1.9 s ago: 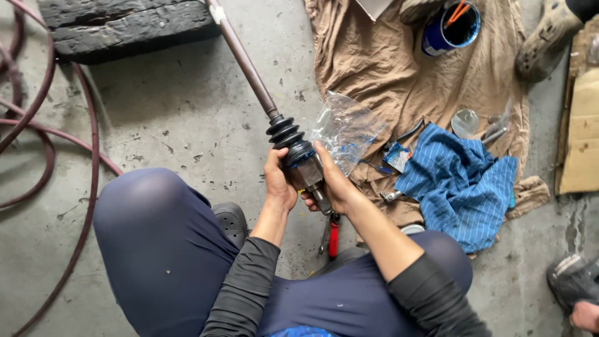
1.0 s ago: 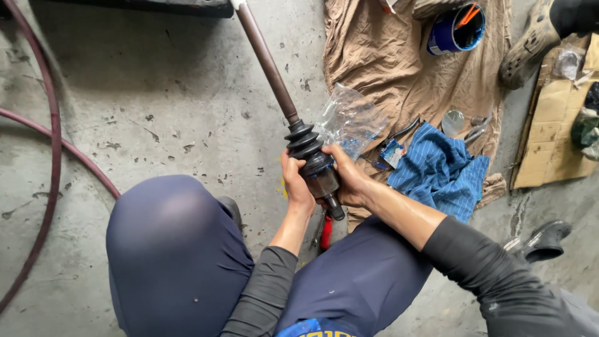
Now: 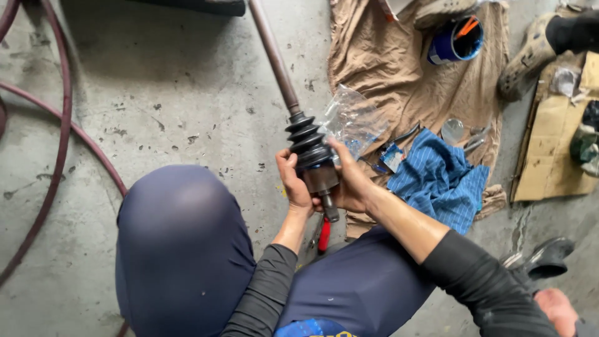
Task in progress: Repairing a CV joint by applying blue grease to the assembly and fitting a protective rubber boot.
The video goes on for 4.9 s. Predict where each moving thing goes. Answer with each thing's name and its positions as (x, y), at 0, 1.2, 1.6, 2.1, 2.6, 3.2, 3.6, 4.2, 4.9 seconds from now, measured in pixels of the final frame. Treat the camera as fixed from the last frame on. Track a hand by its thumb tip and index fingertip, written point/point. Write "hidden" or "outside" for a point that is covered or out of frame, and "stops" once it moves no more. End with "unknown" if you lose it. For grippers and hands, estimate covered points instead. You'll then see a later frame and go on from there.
CV axle shaft with black rubber boots: (276, 60) (270, 47) (270, 35) (281, 45) (280, 30) (290, 7) stops
blue striped cloth: (438, 180) (438, 180) (438, 180) (438, 180) (438, 180) (438, 180) (438, 180) (468, 220) (490, 258)
left hand: (290, 158)/(295, 151) (292, 150)/(301, 142) (307, 127)/(321, 127) (309, 160)/(287, 142) (297, 167)/(294, 144) (340, 80)/(353, 117) (353, 126)/(347, 137) (460, 207)/(459, 187) (510, 257)/(508, 252)
right hand: (335, 138)/(308, 178) (334, 134)/(306, 174) (378, 124)/(338, 139) (387, 146)/(360, 143) (372, 146)/(381, 128) (429, 155)/(437, 144) (448, 192)/(460, 184) (573, 301)/(572, 292) (528, 287)/(542, 265)

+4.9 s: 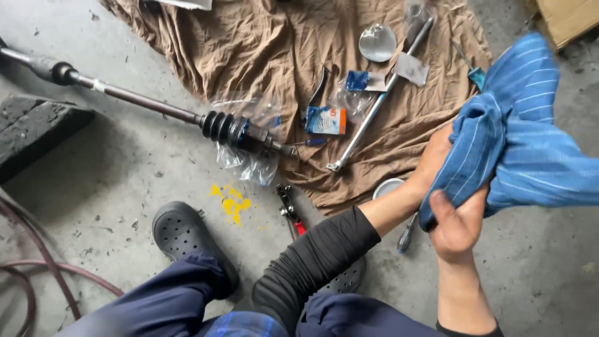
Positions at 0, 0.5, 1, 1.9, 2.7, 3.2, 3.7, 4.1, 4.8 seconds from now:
CV axle shaft with black rubber boots: (148, 102) (148, 102) (148, 102) (137, 112) (138, 103) (138, 103) (156, 92) (143, 108) (143, 108)
blue striped cloth: (513, 140) (501, 140) (449, 81) (441, 99) stops
small stained beige rag: (494, 73) (494, 73) (494, 73) (494, 73) (494, 73) (494, 73) (494, 73) (471, 196) (457, 202)
left hand: (484, 145)/(485, 137) (519, 71)/(500, 54) (213, 138)/(212, 102) (215, 160)/(228, 127) (218, 148)/(231, 118) (217, 144)/(231, 113) (237, 143)/(256, 105) (332, 154)/(348, 133) (446, 194)/(457, 191)
right hand: (449, 199)/(473, 151) (520, 152)/(525, 141) (440, 113)/(437, 91) (246, 161)/(245, 133) (241, 170)/(236, 149) (293, 160)/(294, 135) (403, 173)/(388, 156) (466, 210)/(461, 186) (458, 214)/(462, 201)

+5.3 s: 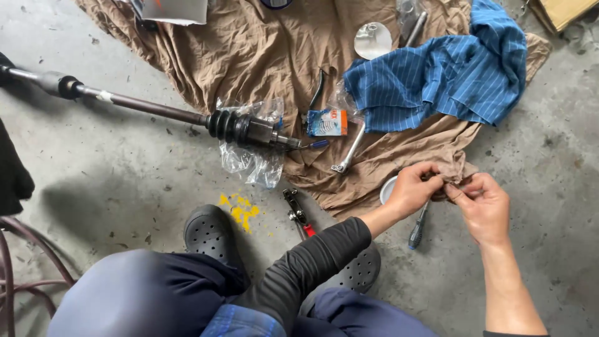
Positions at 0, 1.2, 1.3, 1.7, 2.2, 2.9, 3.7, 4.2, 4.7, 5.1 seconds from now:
CV axle shaft with black rubber boots: (154, 109) (128, 102) (124, 97) (126, 75) (143, 71) (128, 61) (135, 68) (158, 75) (154, 71) (152, 81)
small stained beige rag: (454, 172) (421, 124) (421, 124) (421, 124) (421, 124) (421, 124) (421, 124) (472, 119) (484, 162) (457, 184)
clear plastic bag: (251, 148) (251, 148) (251, 148) (251, 148) (254, 162) (274, 166) (316, 156) stops
left hand: (444, 180)/(446, 178) (213, 141)/(213, 102) (212, 137)/(214, 100) (214, 128)/(209, 86) (213, 141)/(210, 96) (196, 97)/(204, 57) (206, 107)/(214, 83) (210, 106)/(218, 84) (210, 104)/(216, 77) (216, 107)/(217, 83)
right hand: (449, 187)/(459, 190) (270, 149)/(261, 110) (266, 153)/(263, 112) (268, 127)/(261, 95) (268, 171)/(267, 151) (302, 175)/(311, 156) (380, 96)/(374, 79) (419, 107)/(440, 87) (521, 155)/(516, 155) (485, 183)/(488, 179)

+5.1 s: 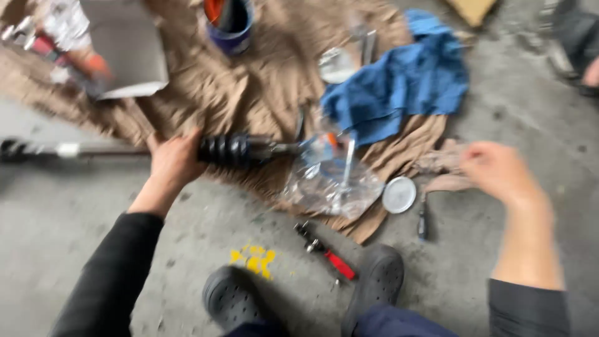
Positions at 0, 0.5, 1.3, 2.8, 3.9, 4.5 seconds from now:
CV axle shaft with black rubber boots: (122, 151) (117, 146) (118, 147) (106, 137) (101, 122) (100, 112)
small stained beige rag: (446, 165) (290, 151) (284, 160) (262, 146) (273, 169) (302, 182)
left hand: (200, 159)/(195, 134) (204, 162)/(198, 134) (208, 159)/(201, 131) (189, 149)/(200, 126) (195, 141)/(197, 124) (188, 132)/(196, 102)
right hand: (469, 158)/(468, 154) (296, 143)/(288, 126) (258, 157)/(248, 135) (256, 119)/(252, 122) (285, 159)/(280, 158) (337, 170)/(328, 161)

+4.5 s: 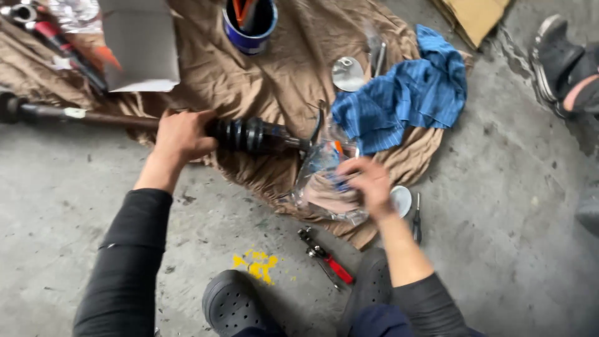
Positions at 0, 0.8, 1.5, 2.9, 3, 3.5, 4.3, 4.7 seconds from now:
CV axle shaft with black rubber boots: (126, 121) (175, 137) (175, 137) (175, 137) (175, 137) (175, 137) (140, 136) (143, 130)
blue striped cloth: (404, 96) (466, 102) outside (546, 118) (598, 141) (556, 191) (297, 150) (295, 133)
small stained beige rag: (332, 190) (424, 159) stops
left hand: (207, 141)/(216, 112) (286, 148)/(286, 115) (563, 57)/(560, 68) (501, 89)/(489, 67) (520, 147)/(531, 101) (577, 218)/outside (222, 148)/(223, 136) (223, 149)/(221, 139)
right hand: (358, 179)/(348, 170) (457, 98)/(452, 90) outside outside/(529, 122) outside/(527, 125) (554, 124)/(494, 93) (279, 146)/(275, 129) (286, 112)/(277, 114)

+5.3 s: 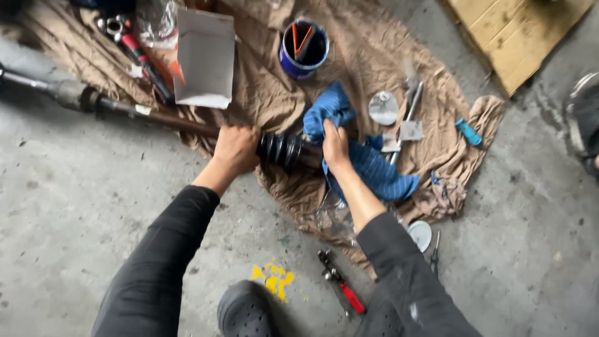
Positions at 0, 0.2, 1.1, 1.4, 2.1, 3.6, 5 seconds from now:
CV axle shaft with black rubber boots: (185, 124) (191, 120) (189, 119) (189, 128) (193, 125) (179, 150) (159, 161)
blue striped cloth: (354, 150) (349, 157) (342, 153) (340, 155) (389, 155) (389, 180) (322, 173)
left hand: (256, 153)/(256, 133) (259, 152)/(256, 139) (258, 151)/(259, 129) (258, 152)/(258, 131) (257, 159)/(262, 130) (251, 182)/(244, 172) (230, 167)/(234, 158)
right hand: (318, 128)/(319, 144) (308, 162)/(311, 155) (296, 152)/(305, 157) (278, 140)/(284, 138) (420, 143)/(395, 140) (431, 185)/(417, 172) (258, 169)/(267, 164)

